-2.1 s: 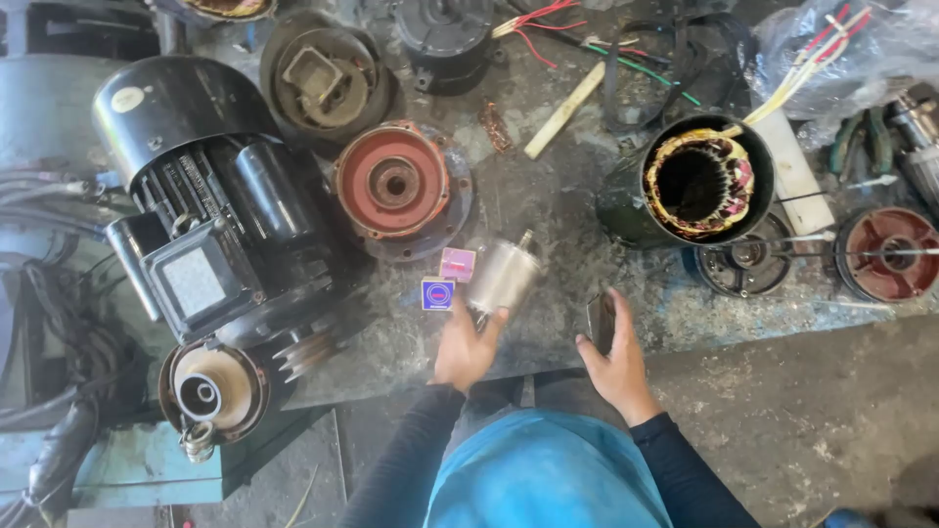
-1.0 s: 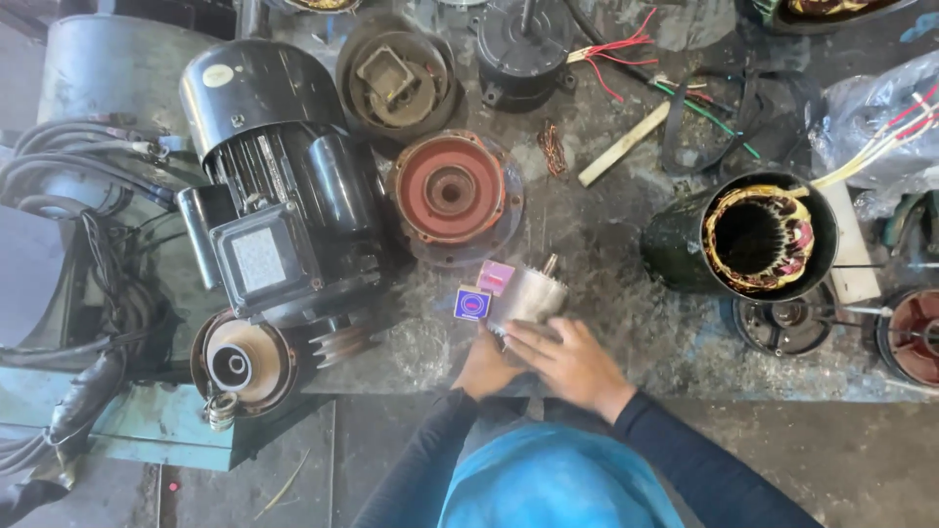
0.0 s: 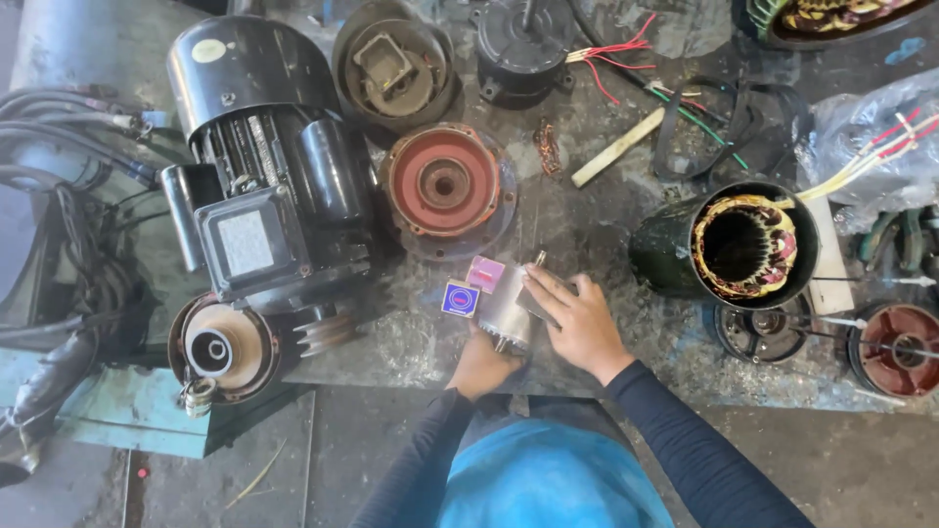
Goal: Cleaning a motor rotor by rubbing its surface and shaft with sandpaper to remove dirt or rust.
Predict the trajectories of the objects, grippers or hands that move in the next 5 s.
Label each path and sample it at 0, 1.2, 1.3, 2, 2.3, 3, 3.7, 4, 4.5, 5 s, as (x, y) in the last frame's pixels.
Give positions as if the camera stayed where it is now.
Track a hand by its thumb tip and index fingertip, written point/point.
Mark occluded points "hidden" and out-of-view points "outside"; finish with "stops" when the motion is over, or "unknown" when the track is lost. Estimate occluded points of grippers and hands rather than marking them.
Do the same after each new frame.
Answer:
dark gray sandpaper piece: (540, 299) (529, 321) (538, 314) (546, 297) (536, 316) (534, 343) (537, 333) (548, 317) (566, 291) (583, 267)
left hand: (523, 362)/(473, 317) (545, 351)/(477, 323) (540, 354)/(479, 321) (518, 346)/(473, 320) (520, 347)/(472, 324) (517, 344)/(471, 325) (516, 353)/(478, 322) (523, 345)/(472, 325) (519, 346)/(471, 324) (520, 356)/(484, 320)
right hand: (550, 317)/(523, 280) (554, 340)/(512, 316) (566, 335)/(523, 313) (562, 327)/(530, 285) (556, 340)/(517, 311) (555, 362)/(513, 328) (525, 374)/(515, 318) (498, 293)/(509, 256) (515, 291)/(514, 259) (528, 379)/(521, 336)

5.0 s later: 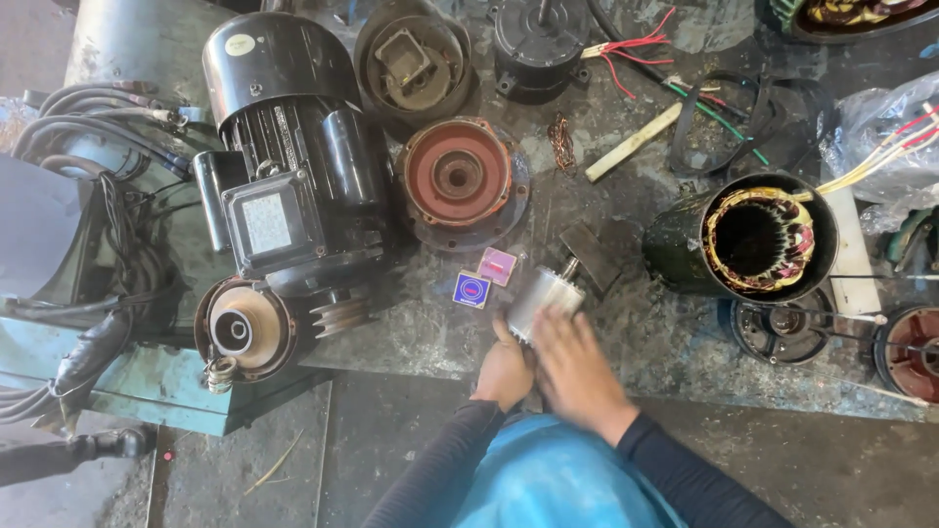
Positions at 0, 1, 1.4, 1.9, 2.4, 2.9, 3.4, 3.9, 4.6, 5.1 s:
silver motor rotor with shaft: (544, 305) (562, 311) (574, 331) (560, 344) (584, 348) (568, 321) (615, 295) (538, 349) (541, 338) (541, 349)
dark gray sandpaper piece: (591, 255) (591, 255) (591, 255) (591, 255) (591, 255) (591, 255) (591, 255) (591, 255) (578, 263) (634, 329)
left hand: (530, 351)/(496, 314) (493, 348)/(489, 349) (515, 375)/(496, 360) (469, 354)/(478, 358) (557, 396)/(546, 393) (557, 338)/(544, 253) (633, 337)/(608, 254) (536, 386)/(535, 315) (538, 376)/(538, 309) (533, 384)/(544, 323)
right hand: (537, 372)/(531, 329) (600, 345)/(600, 322) (603, 359)/(586, 298) (573, 382)/(568, 312) (584, 383)/(594, 312) (552, 352)/(580, 292) (617, 332)/(634, 264) (575, 381)/(574, 347) (574, 294)/(577, 242) (629, 365)/(632, 295)

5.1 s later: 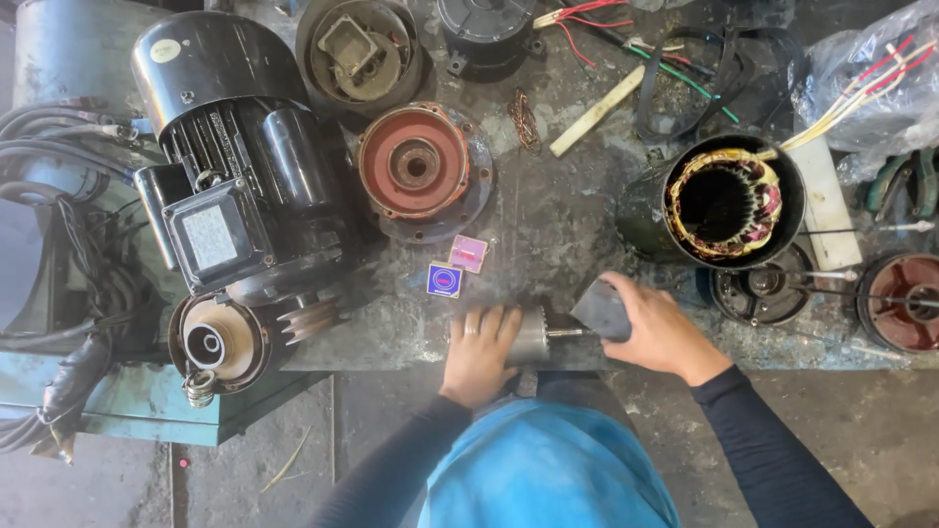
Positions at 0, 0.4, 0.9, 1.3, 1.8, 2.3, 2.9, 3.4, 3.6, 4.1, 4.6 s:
silver motor rotor with shaft: (516, 336) (527, 345) (532, 319) (532, 320) (532, 321) (536, 327) (537, 332) (539, 338) stops
dark gray sandpaper piece: (602, 309) (625, 327) (633, 313) (589, 323) (581, 315) (591, 323) (587, 333) (580, 344) stops
left hand: (511, 371)/(517, 310) (525, 382)/(531, 310) (522, 354)/(544, 296) (528, 350)/(539, 293) (529, 356)/(538, 300) (528, 356)/(539, 304) (549, 368)/(532, 304) (549, 377)/(533, 315) stops
right hand: (601, 346)/(601, 274) (609, 362)/(622, 294) (620, 343)/(626, 263) (585, 350)/(562, 309) (564, 331)/(558, 306) (583, 333)/(580, 315) (569, 328)/(570, 322) (564, 341)/(569, 334) (576, 357)/(577, 331) (569, 355)/(574, 335) (603, 355)/(575, 331)

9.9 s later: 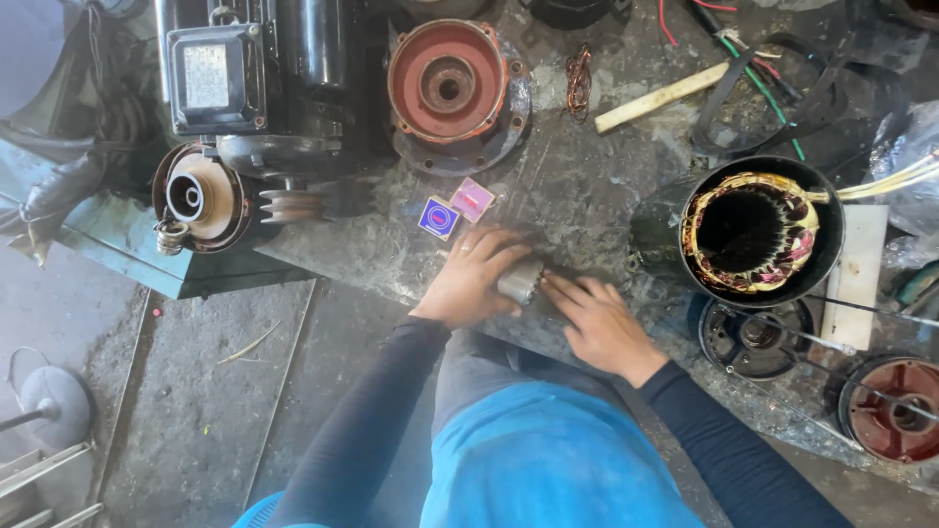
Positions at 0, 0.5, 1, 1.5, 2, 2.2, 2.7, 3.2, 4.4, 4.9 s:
silver motor rotor with shaft: (515, 276) (522, 269) (519, 274) (519, 274) (516, 274) (520, 269) (521, 267) (524, 317) (527, 308) (528, 306)
dark gray sandpaper piece: (562, 299) (574, 294) (561, 296) (564, 295) (560, 290) (568, 301) (596, 295) (596, 322) (575, 342) (573, 330)
left hand: (515, 316)/(527, 247) (502, 267)/(527, 240) (497, 281)/(523, 253) (495, 286)/(522, 252) (491, 282)/(521, 251) (494, 276)/(524, 243) (498, 296)/(534, 236) (502, 346)/(536, 286) (509, 341)/(536, 275) (512, 338)/(537, 273)
right hand: (573, 327)/(541, 286) (585, 325)/(553, 286) (571, 316)/(545, 286) (582, 311)/(549, 284) (571, 315)/(541, 284) (577, 334)/(547, 306) (604, 317)/(582, 277) (586, 338)/(579, 301) (564, 365)/(553, 331) (558, 351)/(554, 327)

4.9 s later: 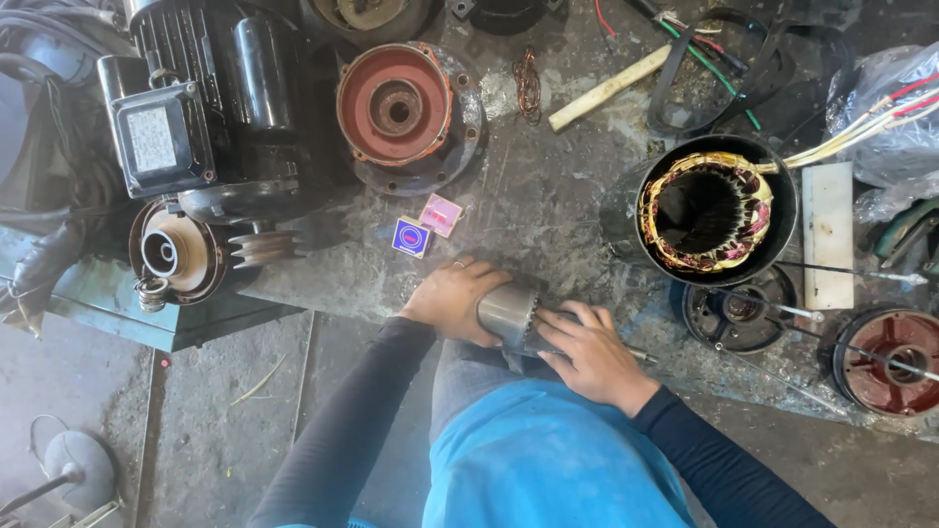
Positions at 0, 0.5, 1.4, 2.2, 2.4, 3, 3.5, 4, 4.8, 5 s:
silver motor rotor with shaft: (506, 312) (505, 299) (508, 275) (512, 275) (508, 280) (510, 281) (511, 283) (515, 275) stops
dark gray sandpaper piece: (555, 330) (566, 331) (572, 305) (607, 298) (626, 313) (626, 321) (608, 335) (611, 333) (584, 315) (617, 342)
left hand: (495, 347)/(511, 279) (500, 337)/(502, 266) (521, 284)/(500, 242) (521, 256)/(496, 231) (520, 262)/(495, 236) (518, 270)/(497, 240) (521, 263)/(500, 235) (522, 234)/(507, 224) stops
right hand: (543, 353)/(536, 329) (562, 353)/(544, 319) (568, 340)/(544, 303) (606, 315)/(587, 278) (622, 329)/(611, 291) (608, 335)/(607, 304) (595, 343)/(598, 319) (608, 343)/(610, 317) (577, 322)/(586, 309) (613, 352)/(622, 337)

